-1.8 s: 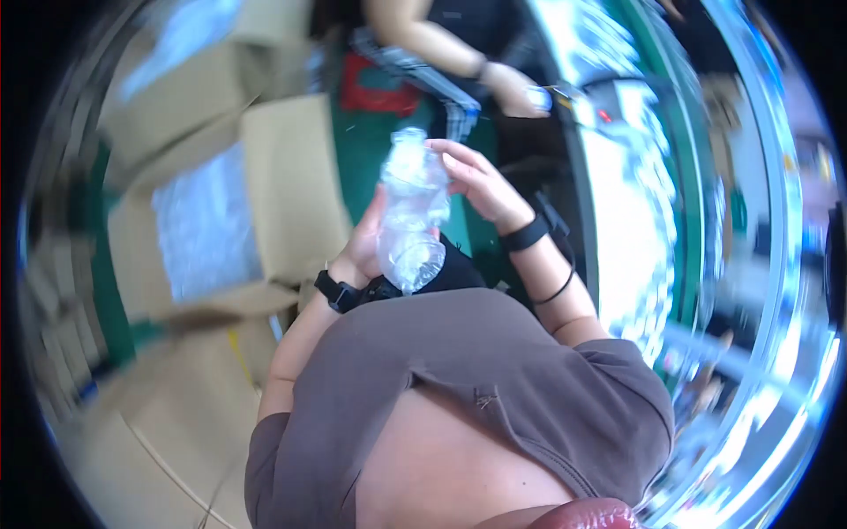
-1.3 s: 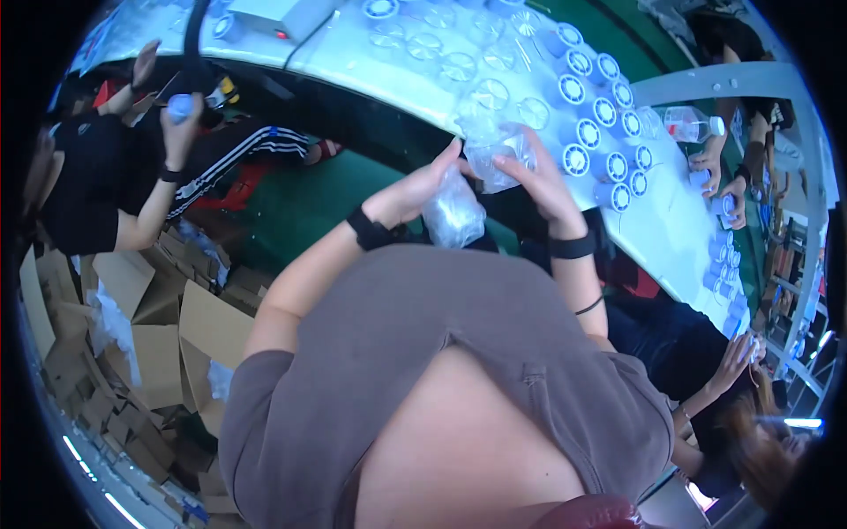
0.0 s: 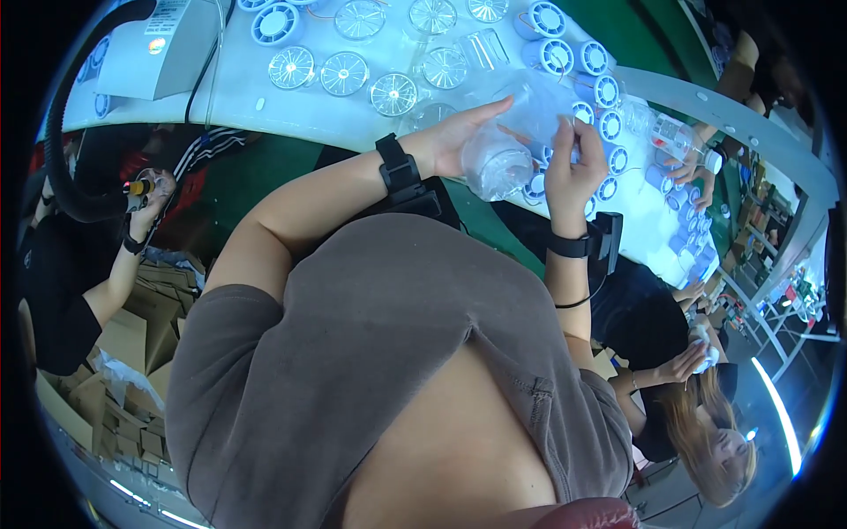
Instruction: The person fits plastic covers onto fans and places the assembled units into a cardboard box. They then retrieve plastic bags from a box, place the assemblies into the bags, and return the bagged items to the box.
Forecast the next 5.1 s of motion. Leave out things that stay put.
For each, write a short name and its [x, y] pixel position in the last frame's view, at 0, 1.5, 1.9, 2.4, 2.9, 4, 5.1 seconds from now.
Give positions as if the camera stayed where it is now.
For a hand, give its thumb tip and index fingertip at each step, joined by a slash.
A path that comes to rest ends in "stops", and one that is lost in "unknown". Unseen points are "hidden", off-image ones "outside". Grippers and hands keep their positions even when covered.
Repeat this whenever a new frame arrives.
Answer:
clear plastic bag of covers: [510, 132] [527, 128] [521, 110] [542, 107] [626, 122] [532, 259] hidden
left hand: [508, 96]/[532, 142] [511, 91]/[535, 130] [496, 76]/[532, 127] [498, 70]/[533, 108] [469, 57]/[518, 115] [555, 241]/[556, 260] [389, 341]/[383, 317]
right hand: [560, 126]/[561, 124] [526, 129]/[547, 101] [548, 119]/[539, 101] [596, 120]/[586, 95] [712, 205]/[697, 162] [547, 262]/[570, 252] [140, 448]/[135, 440]

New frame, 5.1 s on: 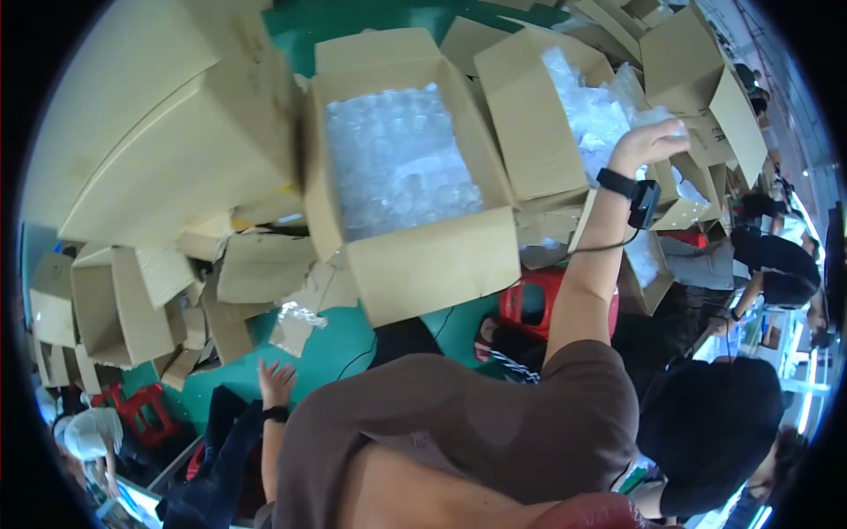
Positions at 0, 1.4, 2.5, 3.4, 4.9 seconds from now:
white cylindrical fan with wire: hidden outside [499, 428] [509, 432] [428, 512]
left hand: [258, 360]/[278, 361] outside [506, 417]/[495, 431] [500, 429]/[521, 423] [444, 516]/[438, 501]
right hand: [656, 115]/[656, 121] outside outside outside outside

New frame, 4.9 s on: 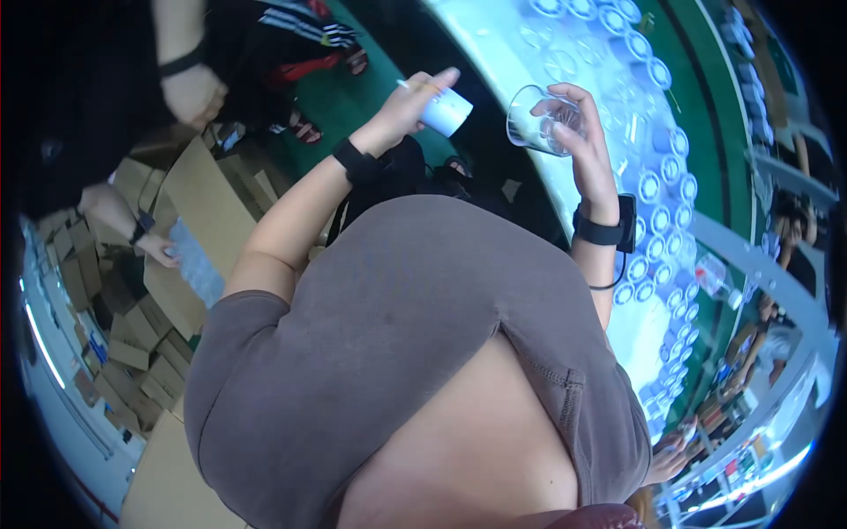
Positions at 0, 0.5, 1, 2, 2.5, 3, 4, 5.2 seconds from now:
white cylindrical fan with wire: [445, 111] [519, 94] [534, 134] [582, 177] [588, 188] [585, 192] [566, 196] [516, 16]
clear plastic fan cover: [543, 119] [558, 163] [579, 150] [611, 196] [598, 197] [592, 201] [572, 203] [517, 15]
left hand: [448, 83]/[443, 94] [552, 119]/[506, 78] [546, 103]/[529, 99] [591, 149]/[588, 133] [586, 163]/[599, 152] [574, 151]/[600, 154] [563, 153]/[594, 148] [453, 21]/[451, 23]
right hand: [542, 124]/[546, 86] [535, 171]/[558, 140] [562, 164]/[593, 125] [589, 216]/[627, 167] [572, 213]/[616, 169] [563, 219]/[613, 177] [543, 217]/[588, 176] [543, 11]/outside

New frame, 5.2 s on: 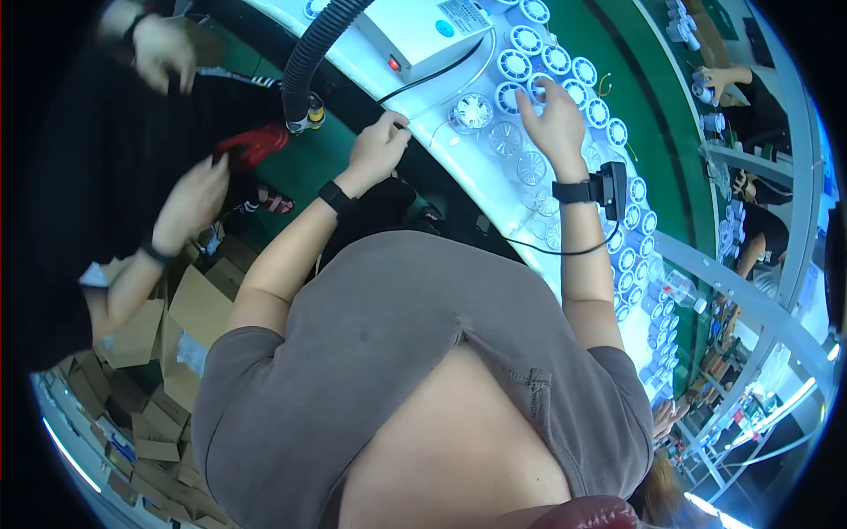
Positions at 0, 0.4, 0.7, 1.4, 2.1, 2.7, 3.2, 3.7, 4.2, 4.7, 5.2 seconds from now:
white cylindrical fan with wire: [511, 98] [511, 94] [559, 116] [373, 172] [307, 143] [316, 141] [289, 142] [297, 157] [290, 214] [291, 294] [255, 263]
clear plastic fan cover: [503, 139] [503, 139] [503, 139] [503, 139] [503, 139] [503, 139] [503, 139] [503, 139] [474, 168] [317, 131] [336, 130]
left hand: [410, 131]/[407, 129] [457, 109]/[457, 110] [467, 103]/[476, 107] [341, 155]/[375, 145] [291, 149]/[307, 135] [295, 137]/[287, 123] [287, 145]/[304, 132] [313, 149]/[282, 137] [268, 215]/[275, 208] [267, 297]/[278, 283] [233, 266]/[244, 250]
right hand: [498, 105]/[522, 81] [498, 96]/[533, 91] [584, 112]/[558, 98] [384, 147]/[381, 149] [447, 165]/[441, 167] [486, 143]/[477, 144] [531, 128]/[519, 128] [495, 136]/[515, 109] [483, 138]/[436, 155] [324, 125]/[307, 136] [348, 108]/[337, 116]

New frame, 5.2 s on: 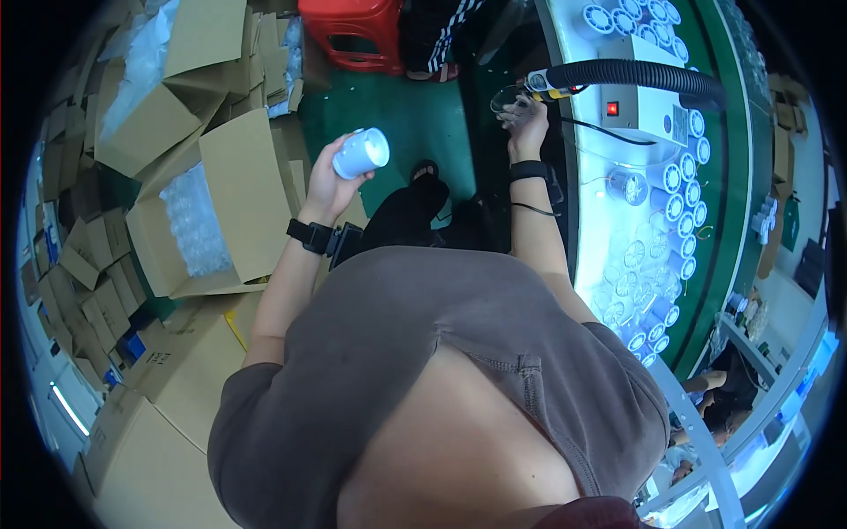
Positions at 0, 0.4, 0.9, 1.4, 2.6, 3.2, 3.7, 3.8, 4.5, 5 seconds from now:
white cylindrical fan with wire: [360, 153] [438, 151] [485, 180] [487, 191] [481, 186] [495, 191] [513, 200] [519, 203] [524, 212] [528, 214]
clear plastic fan cover: [512, 106] [538, 169] [543, 207] [544, 218] [535, 211] [558, 213] [535, 214] [535, 215] [535, 224] [537, 224]
left hand: [336, 139]/[358, 133] [441, 143]/[440, 128] [497, 186]/[493, 157] [481, 182]/[496, 161] [505, 217]/[488, 163] [522, 215]/[504, 161] [486, 179]/[518, 164] [486, 180]/[522, 166] [474, 203]/[530, 173] [475, 207]/[533, 177]
right hand: [537, 99]/[519, 95] [572, 158]/[547, 140] [554, 216]/[548, 169] [568, 233]/[551, 175] [549, 217]/[553, 205] [565, 248]/[594, 173] [528, 250]/[556, 179] [527, 251]/[554, 182] [524, 259]/[557, 192] [526, 260]/[561, 194]

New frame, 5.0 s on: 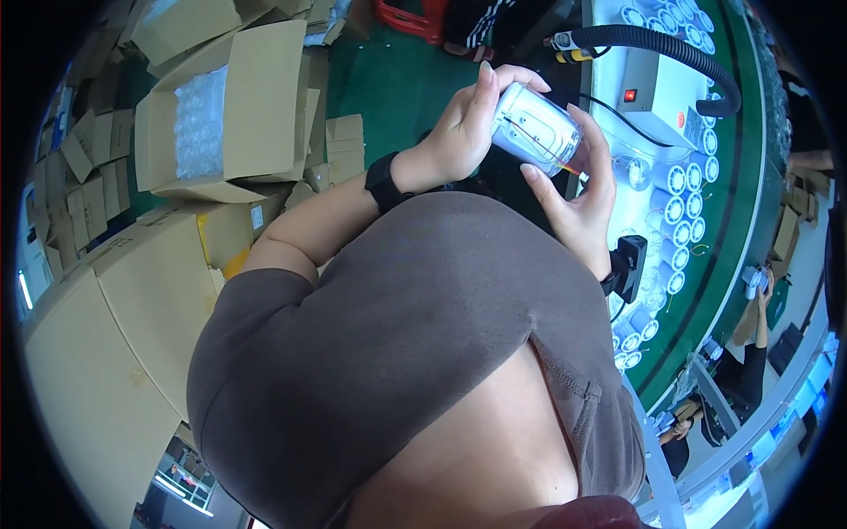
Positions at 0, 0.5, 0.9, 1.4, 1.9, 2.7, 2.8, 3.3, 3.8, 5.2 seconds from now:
white cylindrical fan with wire: [533, 128] [506, 99] [518, 92] [512, 78] [520, 91] [592, 195] [646, 220] [633, 206] stops
clear plastic fan cover: [541, 132] [512, 103] [525, 99] [520, 87] [525, 95] [598, 201] [649, 224] [635, 206] stops
white cylindrical fan with wire: [670, 208] [670, 208] [670, 208] [670, 208] [670, 208] [670, 208] [670, 208] [670, 208] [687, 221] [510, 71]
left hand: [485, 70]/[544, 88] [490, 53]/[514, 80] [522, 65]/[525, 76] [499, 42]/[519, 67] [503, 47]/[534, 75] [594, 131]/[610, 161] [599, 131]/[607, 157] [581, 119]/[585, 134] [620, 140]/[617, 148] [510, 53]/[507, 57]
right hand: [523, 169]/[569, 110] [500, 118]/[527, 98] [511, 102]/[537, 99] [506, 92]/[536, 88] [511, 108]/[544, 92] [587, 214]/[622, 190] [628, 228]/[656, 219] [643, 215]/[665, 202] [686, 223]/[694, 221] [627, 206]/[621, 193]

